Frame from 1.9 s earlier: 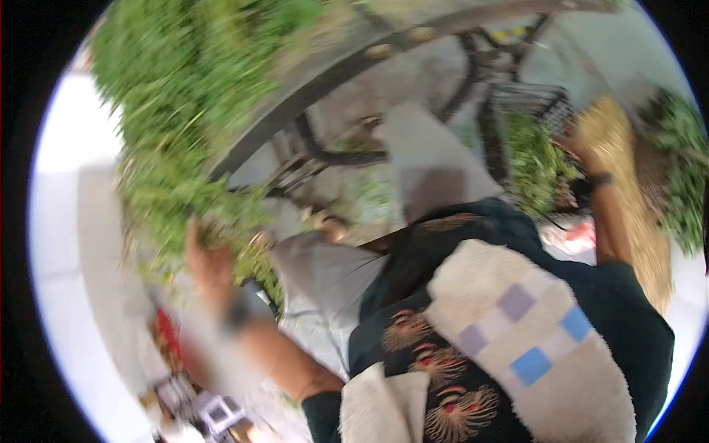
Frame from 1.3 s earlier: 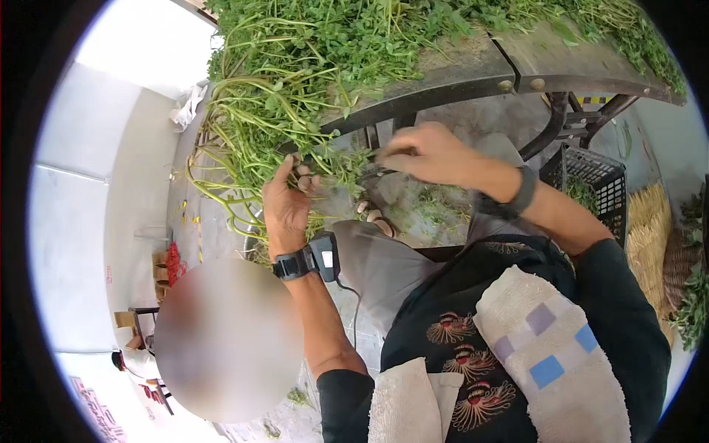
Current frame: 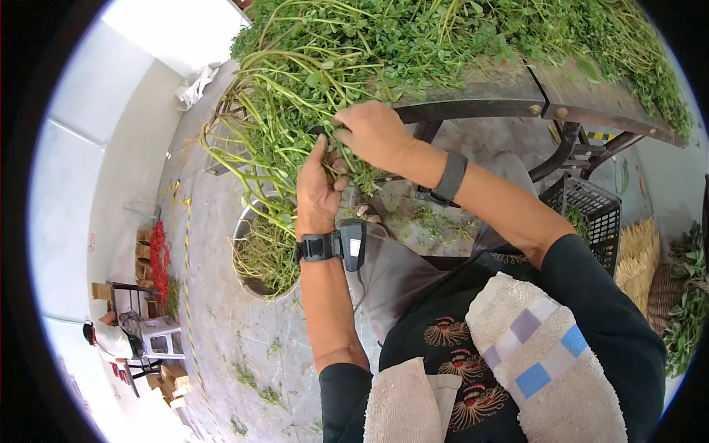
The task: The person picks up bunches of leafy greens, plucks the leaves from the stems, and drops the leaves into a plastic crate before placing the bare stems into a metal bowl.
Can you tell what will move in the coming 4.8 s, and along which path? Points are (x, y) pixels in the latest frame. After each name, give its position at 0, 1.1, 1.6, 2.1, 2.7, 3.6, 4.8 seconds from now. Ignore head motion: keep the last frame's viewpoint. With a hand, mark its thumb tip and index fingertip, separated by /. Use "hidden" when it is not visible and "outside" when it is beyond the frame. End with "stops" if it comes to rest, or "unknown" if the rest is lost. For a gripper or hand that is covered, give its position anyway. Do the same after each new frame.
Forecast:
handful of plucked leaves: hidden hidden (396, 111) hidden hidden (393, 204) (397, 170)
left hand: (321, 137)/(331, 145) (336, 146)/(346, 154) (325, 150)/(342, 154) (354, 126)/(364, 127) (352, 128)/(349, 137) (338, 134)/(339, 135) (333, 174)/(338, 180)
right hand: (337, 134)/(341, 123) (306, 158)/(305, 131) (369, 92)/(367, 105) (400, 149)/(393, 156) (376, 200)/(384, 194) (384, 203)/(386, 195) (381, 183)/(389, 187)

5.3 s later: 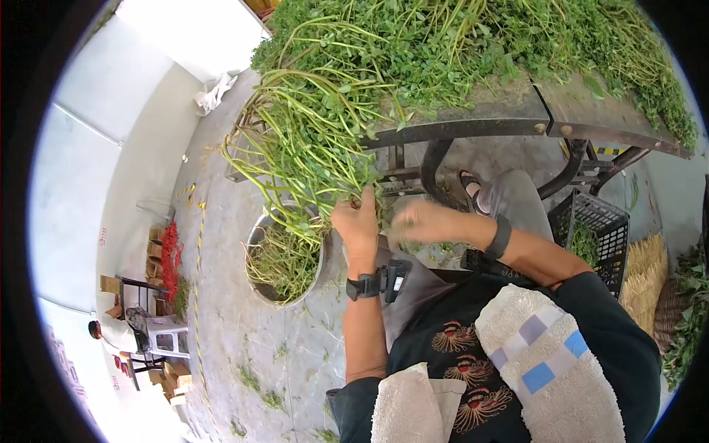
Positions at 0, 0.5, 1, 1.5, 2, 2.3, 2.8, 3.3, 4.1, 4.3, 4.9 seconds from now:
tangled bunch of long green stems: (305, 144) (310, 140) (318, 126) (250, 157) (241, 232) (243, 239) (284, 222) (306, 223) (323, 221) stops
handful of plucked leaves: (429, 202) (447, 216) (465, 219) (466, 221) (473, 219) (474, 221) (423, 228) (419, 245) (414, 265) (421, 259) (419, 270)
left hand: (367, 188)/(368, 200) (265, 145)/(257, 155) (301, 92)/(252, 96) (221, 160)/(226, 154) (193, 226)/(203, 209) (184, 238)/(195, 215) (234, 215)/(245, 191) (265, 215)/(277, 190) (285, 218)/(302, 197) (277, 217)/(296, 196) (288, 214)/(297, 200)
right hand: (392, 241)/(397, 247) (434, 215)/(429, 218) (462, 227)/(448, 208) (454, 206)/(449, 215) (464, 204)/(464, 213) (462, 206)/(459, 213) (400, 247)/(395, 258) (357, 279)/(367, 271) (398, 259)/(393, 264) (406, 256)/(402, 263) (389, 284)/(381, 270)

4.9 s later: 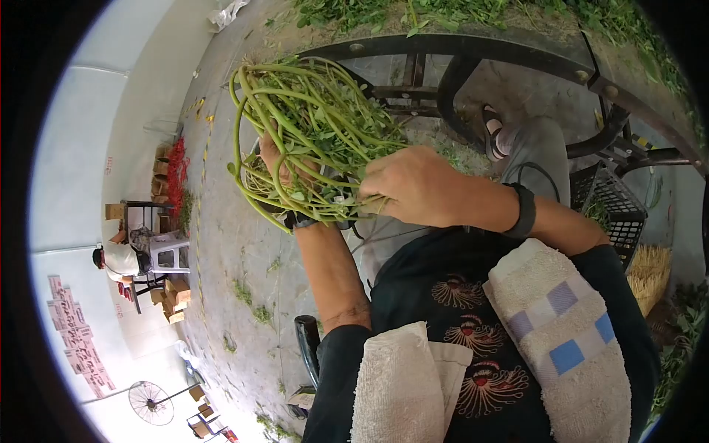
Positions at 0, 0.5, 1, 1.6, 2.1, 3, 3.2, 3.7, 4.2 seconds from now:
tangled bunch of long green stems: (310, 133) (308, 138) (268, 166) (311, 151) (334, 154) (324, 157) (330, 150) (345, 147) (343, 150)
handful of plucked leaves: (405, 199) (400, 210) (432, 172) (394, 137) (414, 89) hidden hidden (397, 145) (405, 151)
left hand: (270, 122)/(282, 107) (256, 145)/(271, 115) (188, 175)/(202, 133) (266, 161)/(261, 120) (301, 184)/(308, 158) (297, 153)/(304, 149) (286, 138)/(309, 127) (307, 142)/(328, 126) (308, 140)/(327, 124)
right hand: (368, 209)/(362, 192) (390, 238)/(369, 245) (426, 192)/(405, 196) (370, 167)/(365, 145) (392, 101)/(395, 93) (381, 191)/(364, 184) (393, 160)/(375, 146) (385, 152)/(383, 145) (394, 157)/(383, 158)

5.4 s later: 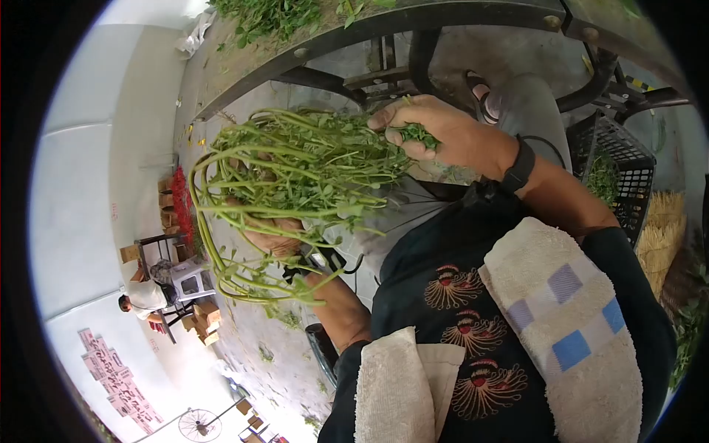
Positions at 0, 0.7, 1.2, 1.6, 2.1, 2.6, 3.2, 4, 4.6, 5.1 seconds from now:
tangled bunch of long green stems: (288, 188) (286, 189) (291, 189) (294, 190) (298, 189) (299, 182) (270, 199) (271, 204) (209, 205) (247, 173)
handful of plucked leaves: (417, 135) (354, 173) (357, 150) (359, 177) (373, 156) (353, 199) (412, 121) (416, 140) (430, 126) (421, 137)
left hand: (230, 203)/(240, 164) (251, 199)/(254, 167) (240, 200)/(252, 153) (244, 194)/(246, 153) (250, 189)/(266, 147) (255, 185)/(262, 151) (239, 194)/(240, 151) (197, 191)/(200, 154) (150, 200)/(153, 172) (229, 179)/(216, 174)
right hand: (398, 136)/(387, 139) (349, 189)/(329, 177) (351, 165)/(330, 141) (349, 195)/(334, 187) (355, 181)/(348, 170) (349, 216)/(342, 203) (387, 112)/(376, 118) (392, 128)/(384, 134) (411, 124)/(397, 121) (404, 128)/(399, 132)

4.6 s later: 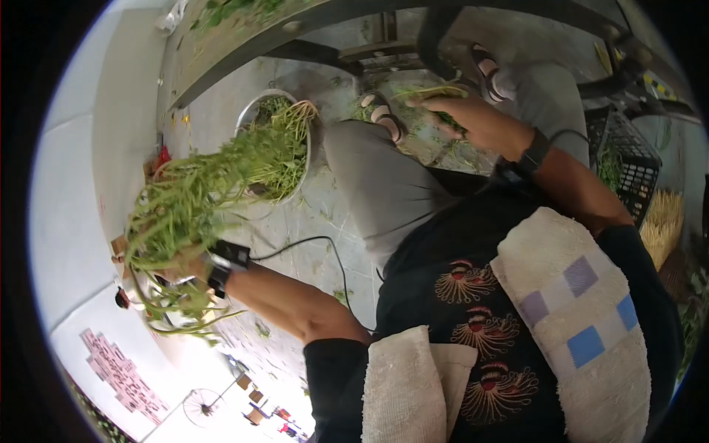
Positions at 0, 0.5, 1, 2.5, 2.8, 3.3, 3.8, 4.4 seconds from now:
tangled bunch of long green stems: (194, 210) (235, 154) (271, 154) stops
handful of plucked leaves: (449, 120) (433, 125) (405, 121) (489, 95) (488, 108) (494, 103) (509, 90) (460, 130)
single leafy sprig: hidden hidden hidden outside outside outside (359, 20) (412, 129)
left hand: (128, 227)/(126, 191) (214, 166)/(200, 161) (356, 88)/(361, 77) (346, 111)/(338, 102) (300, 74)/(298, 68) outside (335, 98)/(323, 100) (421, 109)/(427, 112)
right hand: (427, 116)/(409, 110) (413, 113)/(406, 117) (384, 109)/(381, 110) (473, 77)/(469, 83) (470, 87)/(466, 95) (492, 95)/(486, 103) (473, 99)/(464, 65) (444, 140)/(436, 126)

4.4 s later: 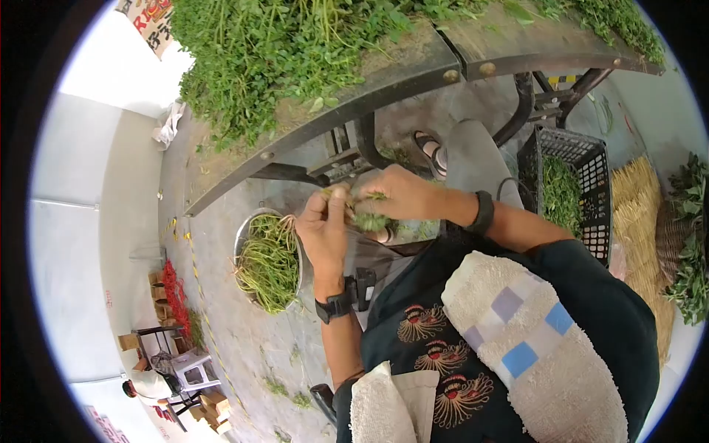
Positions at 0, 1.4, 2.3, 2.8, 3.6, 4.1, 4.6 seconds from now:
handful of plucked leaves: (374, 197) (402, 162) hidden hidden hidden hidden hidden
single leafy sprig: (354, 210) (344, 200) hidden hidden hidden hidden hidden
leafy bunch with brown roots: (238, 61) (238, 61) (238, 61) (238, 61) outside outside outside
left hand: (339, 190)/(347, 192) (334, 195)/(345, 193) (355, 205)/(353, 202) (301, 30)/(276, 28) unknown
right hand: (364, 207)/(360, 200) (392, 170)/(388, 177) (396, 180)/(398, 183) (414, 162)/(418, 173) (417, 157)/(422, 170) (414, 162)/(418, 171) (413, 175)/(409, 172)

